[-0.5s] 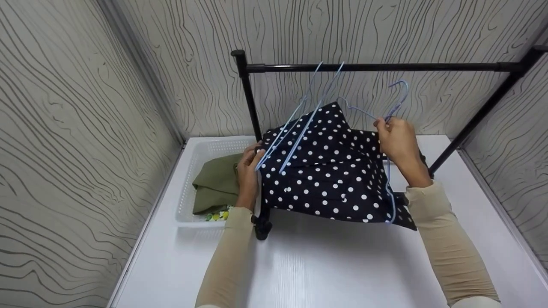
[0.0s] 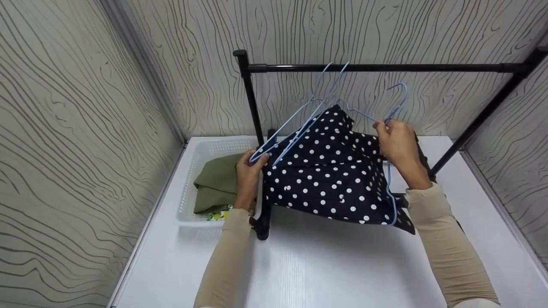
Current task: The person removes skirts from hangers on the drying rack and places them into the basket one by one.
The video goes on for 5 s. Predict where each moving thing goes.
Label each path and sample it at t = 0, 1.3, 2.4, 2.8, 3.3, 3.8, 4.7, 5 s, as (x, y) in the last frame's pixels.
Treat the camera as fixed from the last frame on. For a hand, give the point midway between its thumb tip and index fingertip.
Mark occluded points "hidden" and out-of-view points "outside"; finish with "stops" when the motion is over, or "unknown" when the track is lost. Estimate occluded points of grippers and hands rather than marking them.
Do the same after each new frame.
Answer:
black polka-dot skirt: (332, 173) (327, 174) (315, 172) (289, 178) (265, 175) (259, 174) (239, 176) (236, 176)
left hand: (272, 162) (261, 155) (244, 152) (236, 149) (227, 143) (224, 140) (199, 136) (191, 135)
right hand: (383, 133) (384, 135) (394, 137) (394, 138) (399, 137) (399, 135) stops

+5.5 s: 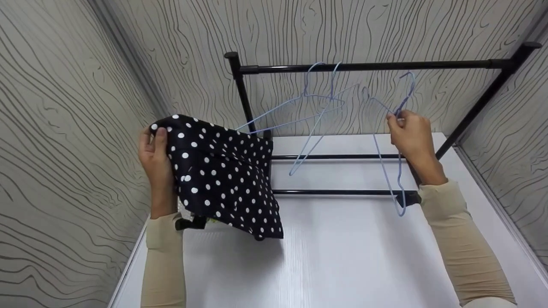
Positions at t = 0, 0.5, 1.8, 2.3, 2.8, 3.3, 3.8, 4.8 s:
black polka-dot skirt: (223, 175) (205, 171) (168, 143) (189, 152) (205, 161) (220, 166) (223, 169) (230, 174)
blue wire hanger: (390, 139) (392, 137) (391, 129) (390, 126) (388, 124) (387, 124) (383, 127) (379, 125)
left hand: (170, 133) (150, 132) (124, 106) (158, 114) (172, 125) (191, 139) (195, 151) (209, 169)
right hand: (397, 124) (397, 121) (400, 111) (397, 107) (394, 105) (393, 108) (390, 111) (383, 111)

